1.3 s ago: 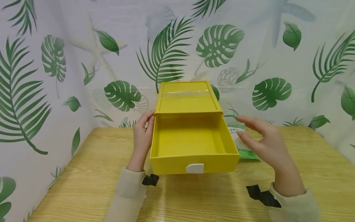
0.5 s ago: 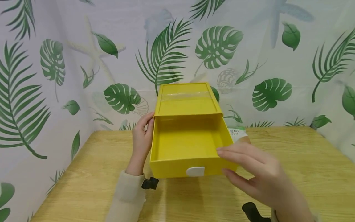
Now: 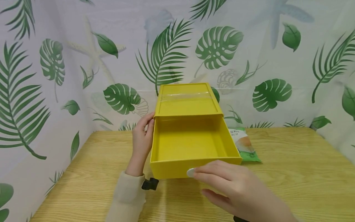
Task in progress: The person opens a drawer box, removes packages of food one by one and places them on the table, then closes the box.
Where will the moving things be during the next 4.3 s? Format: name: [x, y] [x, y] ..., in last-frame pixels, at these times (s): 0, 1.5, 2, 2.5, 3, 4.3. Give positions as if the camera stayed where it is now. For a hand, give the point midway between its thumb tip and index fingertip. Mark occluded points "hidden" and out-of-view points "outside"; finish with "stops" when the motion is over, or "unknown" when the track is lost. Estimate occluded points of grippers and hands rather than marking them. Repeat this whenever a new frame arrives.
yellow drawer with white handle: [195, 165] [194, 163] [193, 161] [193, 157] [192, 151] [190, 141]
right hand: [198, 181] [197, 171] [196, 170] [195, 164] [193, 157] [189, 147]

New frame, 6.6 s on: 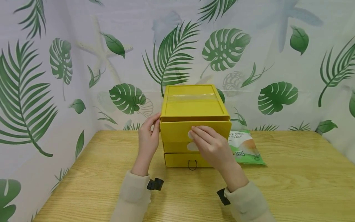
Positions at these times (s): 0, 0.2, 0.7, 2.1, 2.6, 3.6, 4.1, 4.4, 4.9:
right hand: [195, 133] [196, 132] [197, 131] [198, 131] [195, 134] [193, 142] stops

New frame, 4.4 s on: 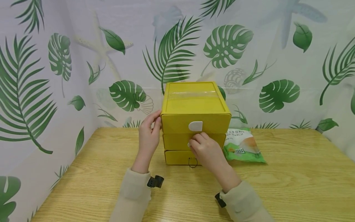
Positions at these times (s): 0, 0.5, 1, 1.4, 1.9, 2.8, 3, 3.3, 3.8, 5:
yellow drawer with white handle: [194, 142] [194, 143] [194, 144] [194, 146] [194, 148] [195, 153] [195, 154] [195, 156] [195, 160] [197, 169]
right hand: [194, 142] [194, 142] [195, 142] [197, 145] [197, 147] [198, 154] [198, 155] [197, 157] [196, 161] [197, 168]

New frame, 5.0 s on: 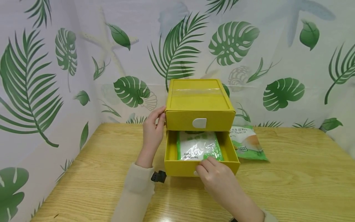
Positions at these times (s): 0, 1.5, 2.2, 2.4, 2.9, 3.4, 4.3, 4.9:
yellow drawer with white handle: [201, 165] [201, 176] [202, 176] [202, 176] [201, 176] [201, 179] [201, 183] [200, 182]
right hand: [200, 165] [202, 175] [204, 176] [204, 176] [204, 177] [205, 180] [206, 183] [202, 177]

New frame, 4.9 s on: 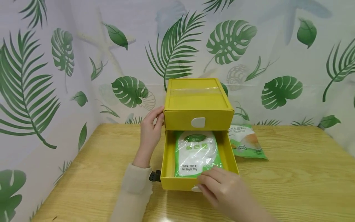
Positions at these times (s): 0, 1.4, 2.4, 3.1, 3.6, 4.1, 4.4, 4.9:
green and white sugar bag: [197, 154] [196, 154] [191, 154] [189, 154] [188, 154] [189, 154] [190, 153] [191, 153]
right hand: [201, 176] [211, 150] [207, 149] [208, 152] [206, 148] [205, 144] [207, 142] [208, 141]

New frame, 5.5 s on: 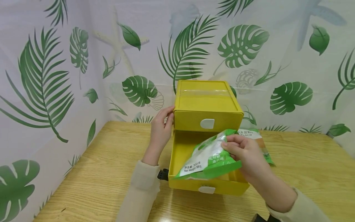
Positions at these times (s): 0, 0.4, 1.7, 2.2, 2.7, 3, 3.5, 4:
green and white sugar bag: [211, 157] [227, 153] hidden hidden [293, 166] [298, 168] [300, 166] hidden
right hand: [223, 140] [239, 136] unknown

